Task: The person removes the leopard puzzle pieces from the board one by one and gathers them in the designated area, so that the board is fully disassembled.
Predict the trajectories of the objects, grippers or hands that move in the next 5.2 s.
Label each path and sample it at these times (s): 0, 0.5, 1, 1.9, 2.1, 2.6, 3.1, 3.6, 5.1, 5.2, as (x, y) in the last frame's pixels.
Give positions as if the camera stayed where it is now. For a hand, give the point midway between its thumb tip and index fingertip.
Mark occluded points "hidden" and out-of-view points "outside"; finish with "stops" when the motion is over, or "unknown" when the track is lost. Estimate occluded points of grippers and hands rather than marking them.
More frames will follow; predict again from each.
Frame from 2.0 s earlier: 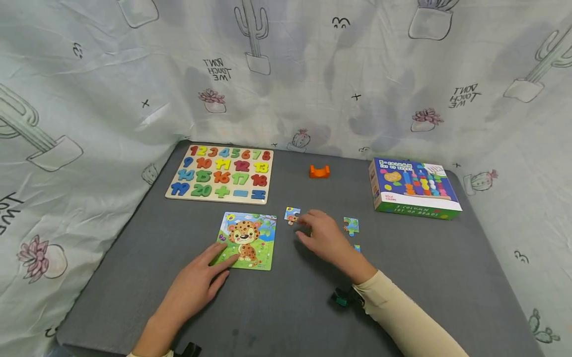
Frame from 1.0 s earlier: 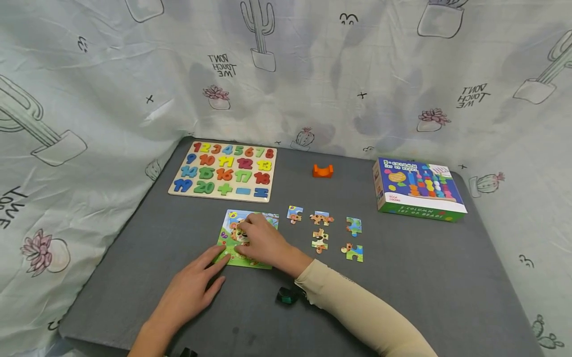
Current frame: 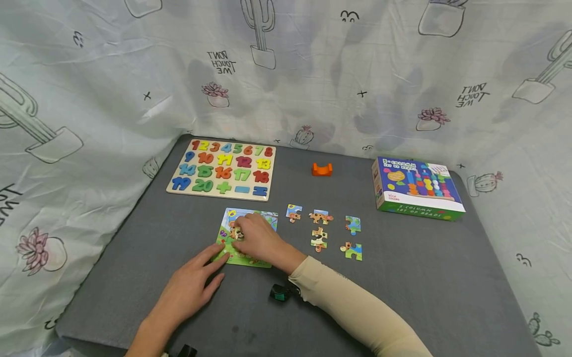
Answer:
jigsaw piece with leopard cheek: (230, 232) (256, 228) (287, 229) (290, 237) stops
green corner jigsaw piece with leopard tail: (264, 256) (264, 256) (264, 256) (264, 256) (264, 256) (264, 256) (263, 252) (262, 252) (300, 251) (311, 254)
right hand: (230, 236) (251, 230) (284, 232) (289, 241) (289, 241) (284, 239) (260, 250) (256, 254) (296, 253) (307, 256)

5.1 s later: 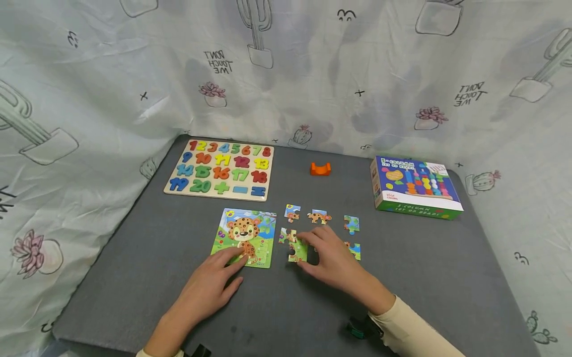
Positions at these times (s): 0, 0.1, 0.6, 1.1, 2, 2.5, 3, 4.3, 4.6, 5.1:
green corner jigsaw piece with leopard tail: (299, 251) (310, 254) (349, 266) (353, 276) stops
jigsaw piece with leopard paws: (248, 255) (248, 255) (248, 255) (248, 255) (248, 255) (248, 255) (248, 255) (238, 254) (240, 253) (280, 254)
left hand: (242, 272) (243, 272) (242, 272) (240, 273) (235, 276) (229, 273) stops
right hand: (295, 253) (305, 256) (347, 270) (351, 280) (351, 265) (300, 242) (257, 244) (240, 257) (243, 255) (281, 261)

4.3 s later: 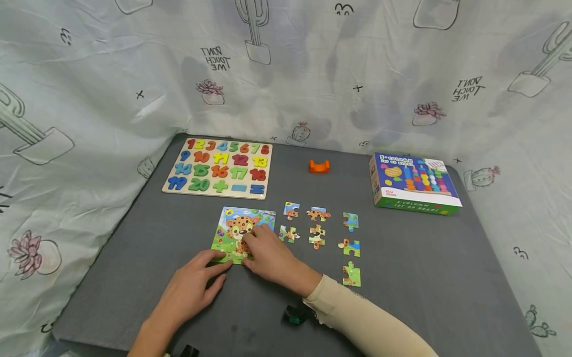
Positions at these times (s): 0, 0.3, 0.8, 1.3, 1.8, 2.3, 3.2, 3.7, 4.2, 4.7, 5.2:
jigsaw piece with leopard paws: (238, 252) (239, 251) (280, 251) (307, 260) (310, 264) (313, 267) stops
left hand: (225, 274) (225, 273) (225, 272) (225, 273) (225, 271) (225, 272) (224, 270) (206, 267) stops
right hand: (240, 255) (243, 253) (280, 259) (308, 266) (312, 270) (315, 274) (275, 252) (238, 248) (225, 254) (223, 242) (229, 244)

